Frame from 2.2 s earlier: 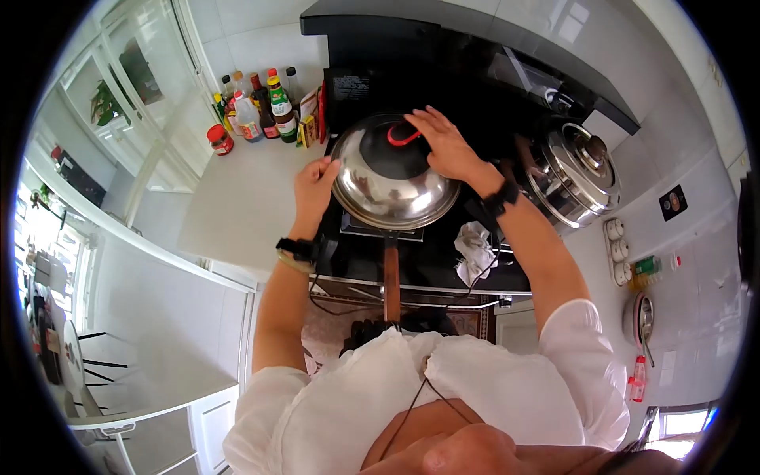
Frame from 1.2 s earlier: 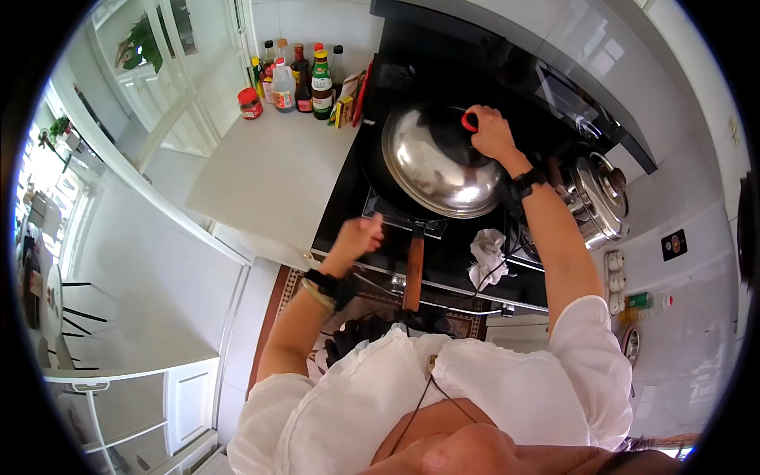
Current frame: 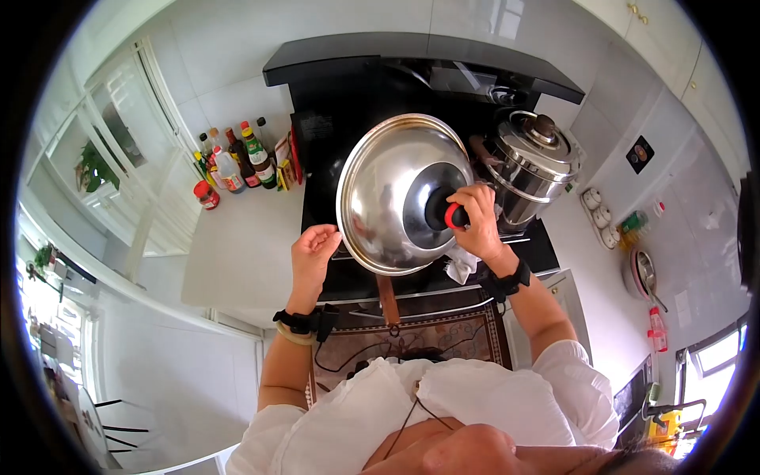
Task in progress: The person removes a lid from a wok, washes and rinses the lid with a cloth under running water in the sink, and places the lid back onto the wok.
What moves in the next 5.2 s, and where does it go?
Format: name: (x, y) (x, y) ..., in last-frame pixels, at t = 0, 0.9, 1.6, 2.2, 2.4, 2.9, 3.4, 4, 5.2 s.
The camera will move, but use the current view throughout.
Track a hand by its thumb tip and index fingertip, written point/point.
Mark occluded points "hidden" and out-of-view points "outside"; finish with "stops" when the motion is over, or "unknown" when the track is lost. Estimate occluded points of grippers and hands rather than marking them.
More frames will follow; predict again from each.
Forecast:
steel wok lid with red handle: (406, 195) (512, 199) (561, 257) (589, 431) (597, 464) hidden outside (617, 459) (622, 456)
small gray dishcloth: hidden hidden hidden (621, 406) (621, 406) (621, 406) (621, 406) (621, 406) (651, 421)
left hand: (337, 235)/(334, 227) (335, 232)/(334, 225) (361, 332)/(378, 314) (500, 428)/(507, 421) (543, 453)/(547, 448) outside (642, 458)/(636, 466) (644, 425)/(639, 423) (648, 421)/(646, 419)
right hand: (460, 217)/(453, 198) (511, 221)/(516, 191) (555, 275)/(554, 249) (581, 453)/(595, 438) outside unknown

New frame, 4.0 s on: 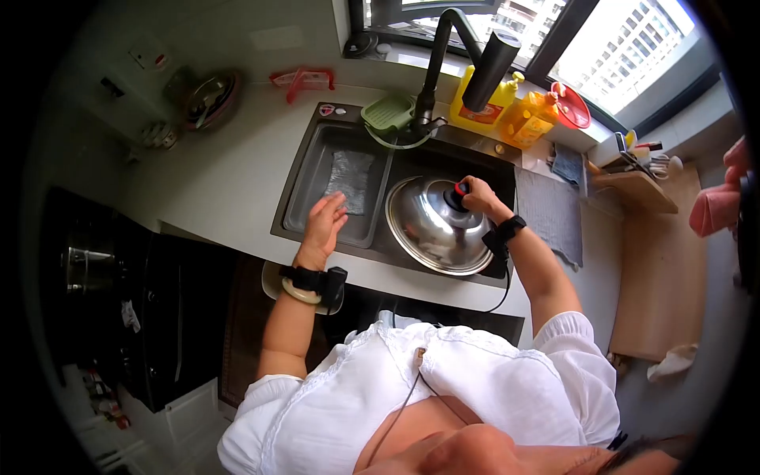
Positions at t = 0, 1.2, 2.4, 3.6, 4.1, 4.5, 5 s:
small gray dishcloth: (349, 180) (383, 157) (437, 170) (453, 142) (500, 114) (510, 95) (506, 89)
left hand: (338, 197)/(342, 195) (378, 163)/(374, 164) (430, 164)/(433, 164) (425, 154)/(426, 146) (428, 172)/(428, 166) (429, 185)/(427, 179) (429, 194)/(427, 190)
right hand: (464, 198)/(460, 185) (455, 193)/(453, 166) (448, 164)/(435, 163) (443, 136)/(442, 137) (506, 103)/(492, 101) (521, 81)/(506, 81) (514, 71)/(502, 76)

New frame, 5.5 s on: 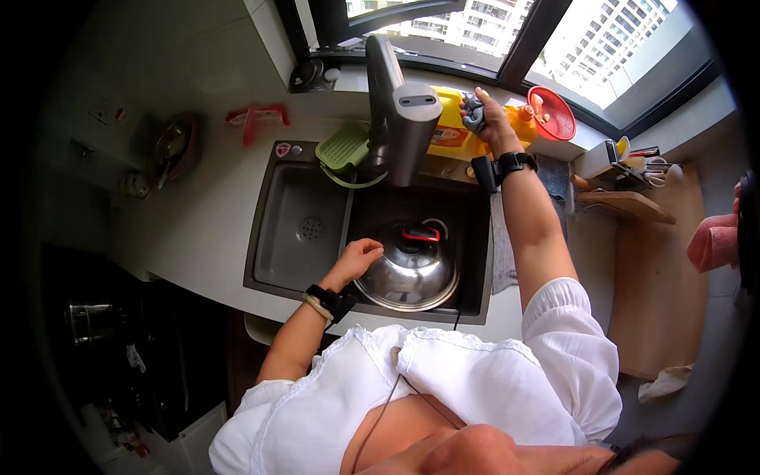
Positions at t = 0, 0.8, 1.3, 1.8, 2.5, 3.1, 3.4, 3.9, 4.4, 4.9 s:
steel wok lid with red handle: (407, 267) (405, 267) (407, 244) (415, 252) (421, 254) (417, 258) (413, 251) (419, 254) (418, 252) (425, 242)
small gray dishcloth: (473, 113) (430, 247) hidden hidden hidden hidden hidden hidden (459, 196) hidden
left hand: (382, 252)/(381, 249) (352, 256)/(369, 262) (377, 234)/(389, 243) (383, 243)/(389, 258) (389, 253)/(394, 261) (384, 257)/(386, 271) (374, 253)/(379, 266) (375, 259)/(374, 275) (355, 261)/(349, 276) (369, 220)/(365, 249)
right hand: (476, 88)/(467, 97) (424, 251)/(422, 248) (402, 244)/(404, 217) (406, 221)/(416, 196) (418, 245)/(418, 226) (404, 262)/(405, 235) (411, 250)/(415, 221) (411, 247)/(407, 238) (465, 197)/(462, 182) (425, 225)/(419, 193)

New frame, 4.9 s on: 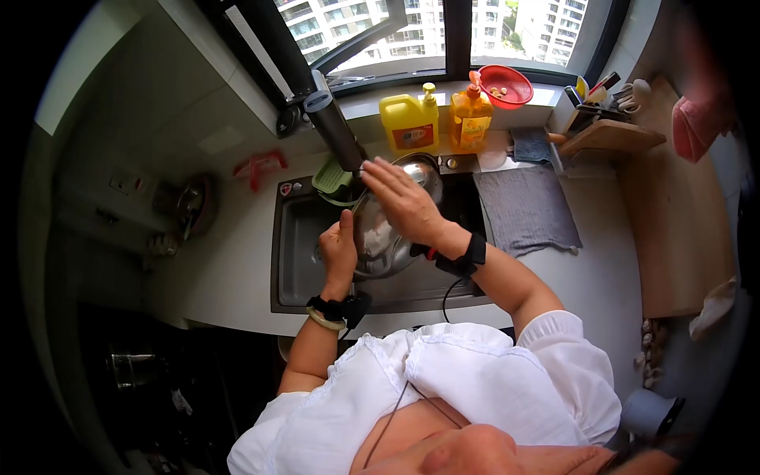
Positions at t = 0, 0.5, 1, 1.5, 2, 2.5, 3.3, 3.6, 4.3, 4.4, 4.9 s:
steel wok lid with red handle: (395, 218) (385, 207) (376, 206) (383, 218) (386, 224) (388, 223) (389, 223) (391, 216) (408, 219) (402, 220) (390, 226)
small gray dishcloth: hidden hidden hidden hidden (401, 162) (414, 167) (420, 162) (445, 160) (412, 179) (407, 182) (376, 199)
left hand: (343, 210)/(350, 240) (333, 213)/(358, 232) (312, 219)/(343, 226) (333, 223)/(352, 246) (334, 229)/(350, 255) (337, 229)/(355, 255) (319, 242)/(346, 255) (306, 246)/(338, 247) (342, 208)/(363, 233) (337, 209)/(360, 233) (331, 218)/(355, 242)
right hand: (387, 201)/(368, 174) (409, 173)/(407, 151) (364, 235)/(362, 205) (369, 202)/(361, 185) (403, 165)/(399, 159) (416, 176)/(410, 166) (420, 164)/(416, 158) (440, 161)/(440, 159) (372, 235)/(364, 228) (373, 227)/(365, 222) (380, 203)/(373, 191)

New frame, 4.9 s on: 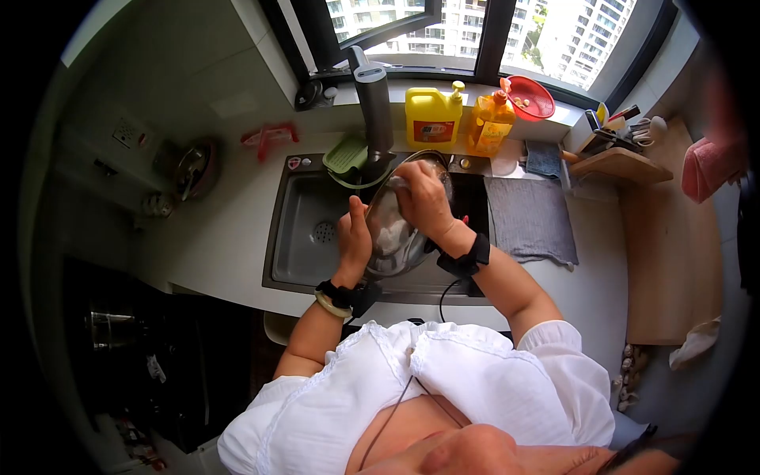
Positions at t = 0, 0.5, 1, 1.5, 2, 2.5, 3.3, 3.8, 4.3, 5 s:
steel wok lid with red handle: (408, 214) (415, 205) (397, 194) (396, 202) (410, 208) (409, 216) (419, 209) (421, 202) (413, 201) (405, 198)
small gray dishcloth: (400, 184) (413, 173) (424, 164) hidden hidden hidden hidden (383, 188) (432, 162) (445, 139)
left hand: (351, 196)/(369, 224) (351, 198)/(370, 224) (345, 197)/(367, 213) (342, 206)/(365, 224) (351, 216)/(364, 241) (349, 222)/(359, 246) (380, 200)/(364, 227) (368, 201)/(372, 231) (362, 207)/(362, 237) (348, 209)/(361, 238)
right hand: (403, 189)/(399, 176) (395, 207)/(385, 200) (424, 172)/(434, 151) (409, 167)/(424, 151) (402, 191)/(394, 174) (424, 177)/(415, 168) (452, 161)/(453, 154) (382, 215)/(395, 174) (444, 145)/(458, 143) (445, 140)/(439, 149)

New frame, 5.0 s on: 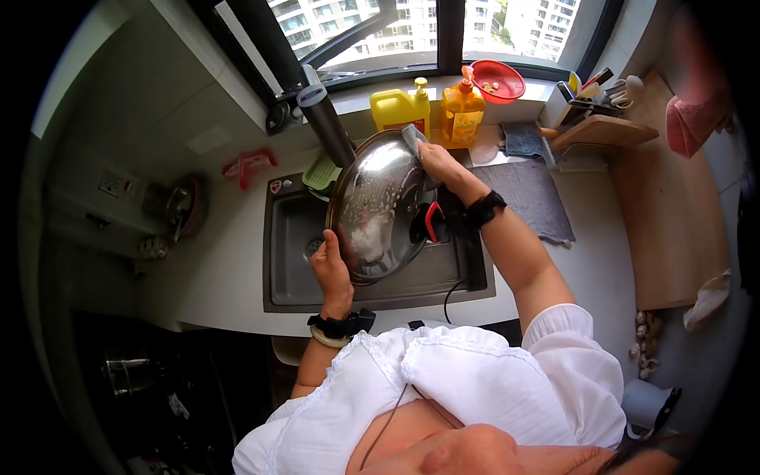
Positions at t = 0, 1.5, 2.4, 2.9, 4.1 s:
steel wok lid with red handle: (381, 207) (389, 209) (401, 200) (405, 202) (389, 199)
small gray dishcloth: (414, 139) (429, 145) (449, 139) (363, 204) (416, 134)
left hand: (324, 229)/(343, 254) (325, 238)/(331, 264) (334, 233)/(340, 252) (341, 202)/(345, 231) (326, 218)/(351, 221)
right hand: (414, 141)/(411, 151) (431, 149)/(430, 144) (449, 140)/(454, 142) (377, 221)/(371, 202) (406, 152)/(413, 129)

